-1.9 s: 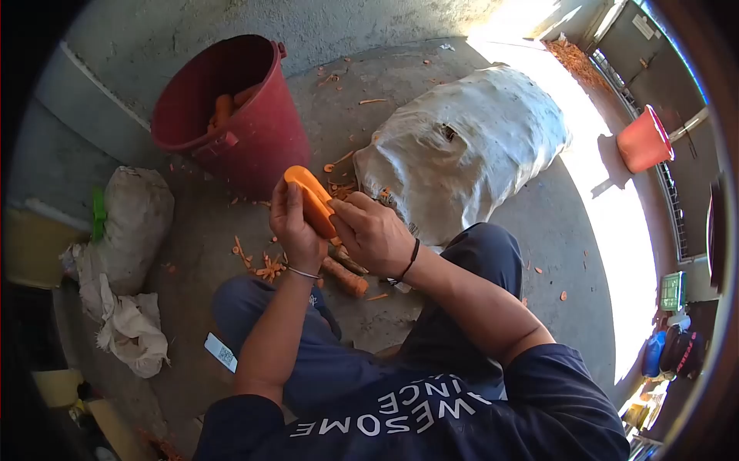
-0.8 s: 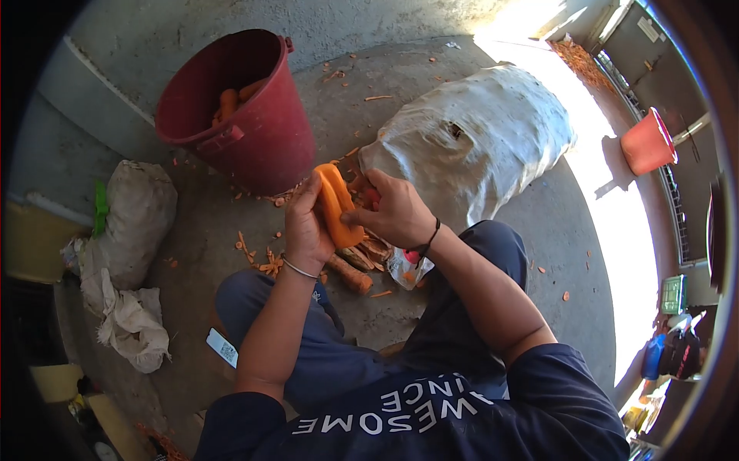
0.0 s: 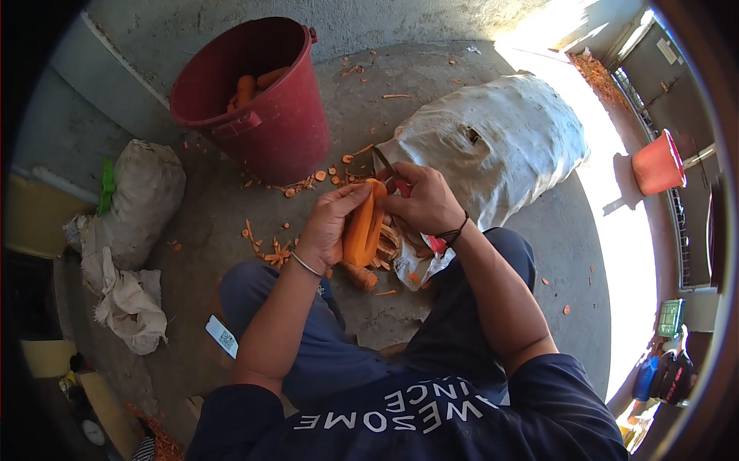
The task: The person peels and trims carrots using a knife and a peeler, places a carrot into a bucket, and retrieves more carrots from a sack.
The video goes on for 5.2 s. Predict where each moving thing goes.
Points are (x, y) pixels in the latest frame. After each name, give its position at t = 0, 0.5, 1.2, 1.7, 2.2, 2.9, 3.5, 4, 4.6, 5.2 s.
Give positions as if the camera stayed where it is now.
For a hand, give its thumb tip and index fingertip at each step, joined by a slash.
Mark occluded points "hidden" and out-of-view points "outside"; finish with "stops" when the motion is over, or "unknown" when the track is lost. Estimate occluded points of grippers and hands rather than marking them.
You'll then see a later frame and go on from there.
thick grooved peeled carrot: (365, 222) (363, 219) (339, 194) (341, 193) (342, 195) (341, 193) (340, 190) (329, 186) (323, 177) (327, 175)
red-handled knife: (393, 176) (414, 164) (371, 187) (368, 189) (367, 191) (367, 194) (364, 200) (359, 201) (356, 181) (349, 178)
left hand: (363, 184)/(377, 188) (358, 181)/(372, 185) (328, 160)/(338, 157) (332, 159)/(339, 153) (334, 161)/(343, 156) (330, 160)/(338, 154) (321, 158)/(331, 154) (299, 157)/(314, 154) (287, 154)/(302, 148) (306, 158)/(305, 143)
right hand: (384, 201)/(386, 180) (396, 170)/(407, 170) (373, 197)/(381, 199) (374, 198)/(382, 201) (372, 198)/(383, 205) (373, 202)/(383, 211) (369, 206)/(379, 214) (364, 209)/(374, 217) (364, 191)/(363, 181) (356, 197)/(353, 178)

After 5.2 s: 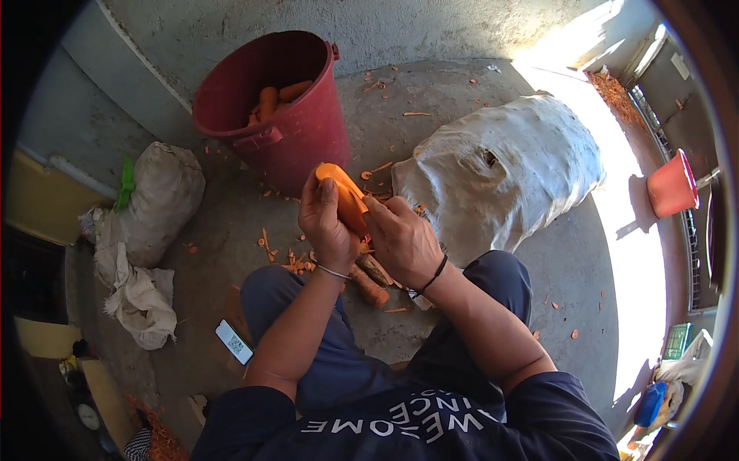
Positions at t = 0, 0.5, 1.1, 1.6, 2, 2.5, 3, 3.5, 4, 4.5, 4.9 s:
thick grooved peeled carrot: (344, 198) (346, 197) (347, 196) (343, 197) (343, 198) (344, 198) (339, 198) (339, 196) (338, 196) (339, 191) (370, 194)
red-handled knife: (365, 203) (364, 202) (365, 203) (365, 208) hidden hidden hidden hidden hidden (371, 217) (413, 180)
left hand: (324, 182)/(324, 165) (327, 183)/(325, 166) (329, 185)/(326, 166) (322, 182)/(322, 164) (320, 180)/(322, 164) (321, 176)/(324, 163) (311, 173)/(318, 164) (308, 170)/(319, 164) (304, 170)/(314, 164) (304, 164)/(319, 159) (340, 164)/(354, 159)
right hand: (371, 222)/(369, 203) (371, 222)/(369, 206) (374, 223)/(373, 208) (373, 233)/(373, 214) (375, 236)/(377, 224) (376, 233)/(381, 229) (373, 235)/(380, 232) (372, 234)/(379, 231) (370, 234)/(379, 233) (380, 229)/(382, 226) (387, 202)/(402, 187)

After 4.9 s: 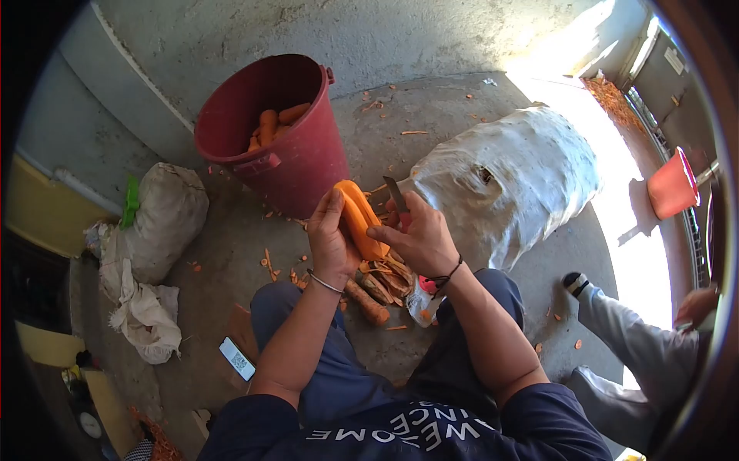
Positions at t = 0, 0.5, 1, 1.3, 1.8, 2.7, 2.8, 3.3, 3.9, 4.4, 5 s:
thick grooved peeled carrot: (361, 220) (391, 219) (410, 214) (430, 217) (446, 218) (445, 225) (438, 220) (411, 201) (405, 202) (405, 203) (398, 205)
red-handled knife: (401, 205) (416, 210) (437, 203) (461, 202) (492, 203) (491, 211) (490, 211) (441, 229) (441, 232) (433, 235) (469, 205)
left hand: (331, 192)/(345, 186) (370, 191)/(378, 185) (394, 185)/(400, 181) (418, 187)/(421, 181) (435, 185)/(439, 182) (420, 195)/(447, 205) (412, 194)/(441, 200) (375, 185)/(403, 182) (366, 185)/(399, 181) (364, 185)/(397, 184) (359, 184)/(388, 182)
right hand: (376, 228)/(392, 212) (408, 222)/(413, 222) (429, 219)/(432, 212) (450, 221)/(452, 215) (479, 220)/(477, 217) (486, 227)/(488, 220) (486, 221)/(487, 213) (440, 238)/(454, 241) (439, 237)/(457, 243) (433, 243)/(450, 247) (467, 210)/(473, 217)

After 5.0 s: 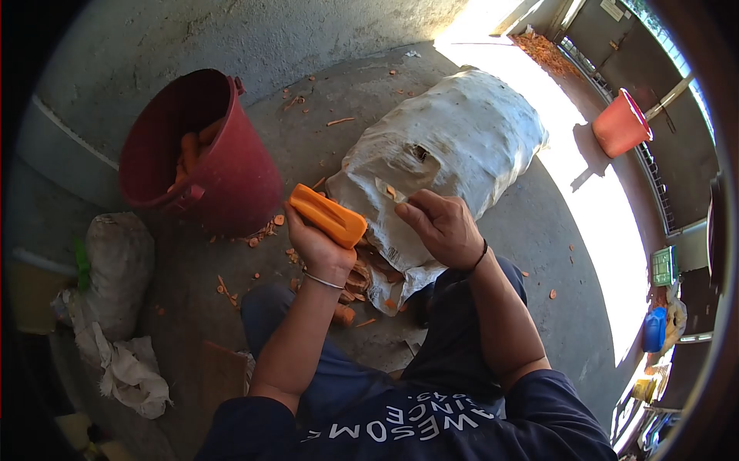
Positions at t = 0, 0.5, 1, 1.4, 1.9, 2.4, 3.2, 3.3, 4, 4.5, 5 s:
thick grooved peeled carrot: (328, 216) (334, 218) (332, 221) (334, 217) (333, 236) (342, 257) (334, 265) (335, 266) (334, 269) (336, 267) (313, 260)
red-handled knife: (403, 203) (370, 235) (373, 225) (375, 225) (365, 261) (404, 200) (354, 256) (353, 254) (354, 250) (379, 196) (362, 228)
left hand: (281, 203)/(312, 193) (299, 209)/(327, 200) (298, 206)/(327, 201) (302, 196)/(329, 195) (302, 207)/(335, 214) (314, 233)/(348, 231) (352, 276)/(347, 238) (351, 277)/(346, 240) (353, 281)/(346, 246) (351, 277)/(341, 239) (303, 242)/(315, 238)
right hand: (401, 210)/(410, 213) (363, 257)/(380, 252) (374, 236)/(392, 235) (376, 228)/(388, 227) (370, 283)/(386, 273) (390, 208)/(388, 200) (362, 269)/(371, 251) (363, 270)/(371, 252) (362, 261)/(382, 254) (375, 209)/(382, 217) (342, 256)/(350, 241)

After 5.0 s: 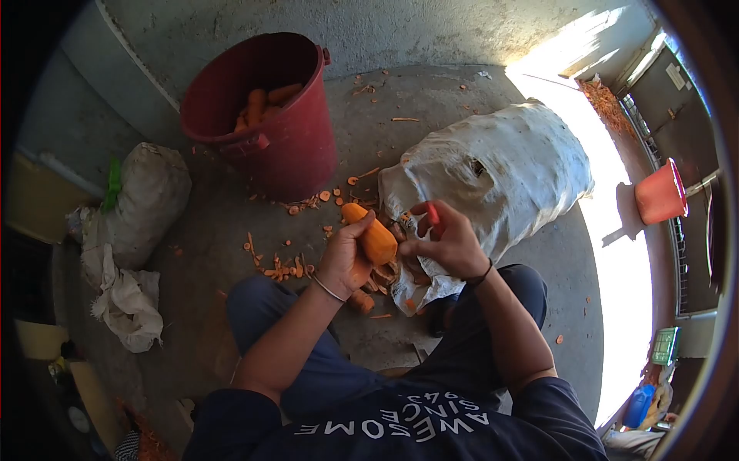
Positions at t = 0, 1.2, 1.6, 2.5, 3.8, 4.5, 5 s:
thick grooved peeled carrot: (369, 233) (364, 236) (351, 231) (240, 125) hidden hidden hidden
red-handled knife: (430, 212) (434, 195) (420, 224) (400, 233) (356, 256) stops
unpeeled carrot: (360, 300) (360, 300) (360, 300) (360, 300) (343, 282) (334, 272) (334, 272)
left hand: (366, 212)/(376, 213) (360, 212)/(370, 219) (330, 205)/(346, 213) (255, 117)/(233, 103) (333, 198)/(327, 180) stops
right hand: (406, 232)/(413, 222) (443, 198)/(438, 209) (417, 239)/(427, 236) (406, 248)/(418, 242) (348, 296)/(357, 287) (345, 263)/(352, 265) (438, 225)/(447, 215)

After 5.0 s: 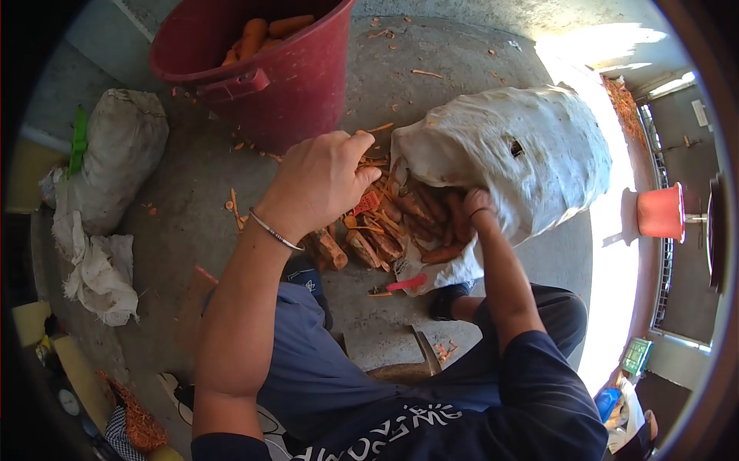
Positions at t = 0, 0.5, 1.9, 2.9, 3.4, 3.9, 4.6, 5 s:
red Y-shaped peeler: (367, 204) (367, 204) hidden (406, 224) (413, 233) (448, 143) (445, 148) (394, 254)
tapered carrot with dark blemish: hidden hidden (338, 140) (379, 182) (396, 197) (362, 215) (374, 250) (357, 212)
left hand: (371, 173)/(362, 141) (375, 181)/(369, 149) (330, 102)/(340, 111) (369, 145)/(391, 155) (391, 166)/(407, 191) (352, 180)/(378, 199) (367, 205)/(388, 220) (348, 177)/(373, 190)
right hand: (461, 204)/(470, 194) (427, 205)/(424, 183) (348, 212)/(351, 195) (415, 228)/(414, 209) (424, 235)/(413, 213) (453, 147)/(460, 147) (446, 143)/(459, 135) (403, 251)/(412, 228)

